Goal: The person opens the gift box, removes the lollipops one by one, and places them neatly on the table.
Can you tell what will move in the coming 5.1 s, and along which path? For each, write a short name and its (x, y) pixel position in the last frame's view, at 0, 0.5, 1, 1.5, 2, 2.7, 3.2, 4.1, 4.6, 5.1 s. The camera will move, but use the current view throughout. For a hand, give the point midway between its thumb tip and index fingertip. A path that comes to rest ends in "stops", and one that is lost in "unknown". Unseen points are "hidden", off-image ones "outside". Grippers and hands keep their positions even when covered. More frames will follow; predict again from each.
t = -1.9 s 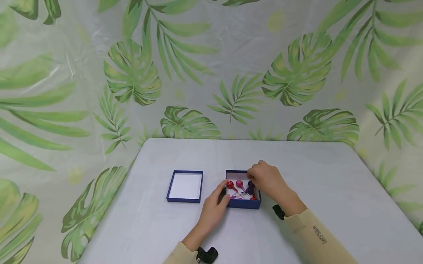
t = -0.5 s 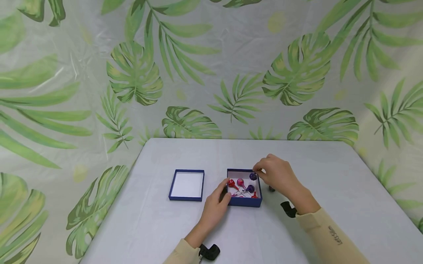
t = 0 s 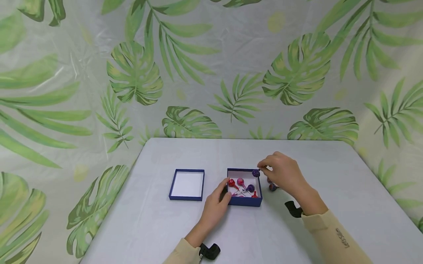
purple lollipop: (256, 173) (262, 174) (269, 180) (273, 188) (274, 194) stops
right hand: (262, 168) (269, 169) (278, 175) (281, 182) (283, 188) (285, 194) (286, 195) (286, 196) (283, 187) (269, 181)

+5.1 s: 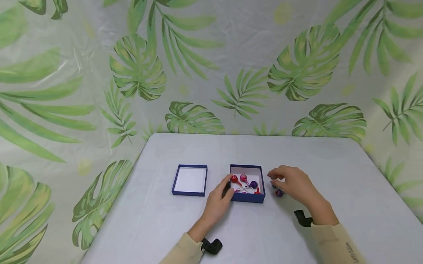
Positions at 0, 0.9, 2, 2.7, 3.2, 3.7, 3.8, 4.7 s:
purple lollipop: (254, 185) (254, 185) (253, 182) (253, 179) (253, 175) (255, 171) (255, 171) (268, 164)
right hand: (272, 178) (255, 181) (254, 183) (253, 180) (253, 175) (256, 172) (256, 172) (267, 165)

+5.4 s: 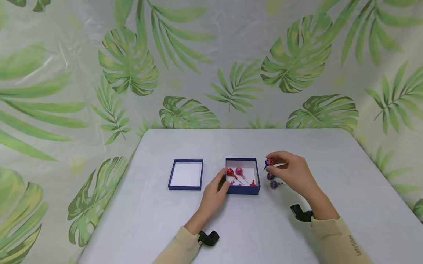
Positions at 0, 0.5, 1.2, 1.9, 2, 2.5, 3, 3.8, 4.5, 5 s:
purple lollipop: (269, 162) (274, 167) (281, 176) (280, 187) (279, 188) (279, 189) (277, 193) stops
right hand: (269, 163) (274, 167) (281, 176) (281, 188) (280, 188) (279, 191) (279, 194) (280, 194) (279, 181) (263, 173)

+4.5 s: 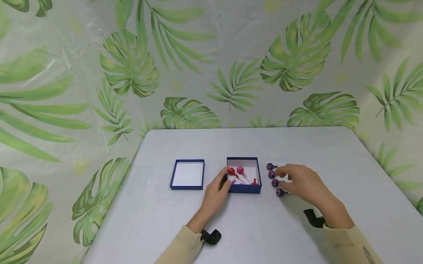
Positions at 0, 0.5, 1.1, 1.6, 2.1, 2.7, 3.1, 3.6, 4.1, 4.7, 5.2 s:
right hand: (280, 180) (264, 172) (242, 172) (240, 174) (241, 176) (242, 177) (241, 173) (241, 172) (242, 171) (247, 167) (250, 168)

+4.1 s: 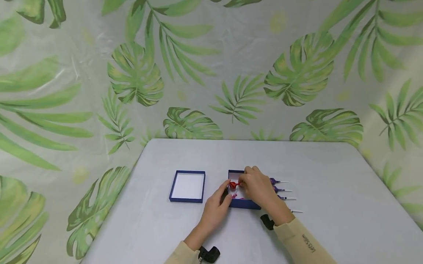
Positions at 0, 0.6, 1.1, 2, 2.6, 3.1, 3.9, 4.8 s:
red lollipop: (232, 185) (235, 180) (240, 182) (254, 186) (268, 192) (277, 200) (284, 215) (286, 217)
right hand: (243, 183) (248, 179) (252, 181) (268, 187) (282, 193) (291, 201) (296, 213) (298, 220)

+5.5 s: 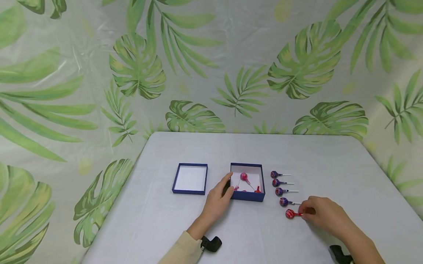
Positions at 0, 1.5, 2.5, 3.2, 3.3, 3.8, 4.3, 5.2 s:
right hand: (302, 215) (282, 184) (251, 178) (247, 176) (247, 176) (247, 176) (249, 176) (255, 172)

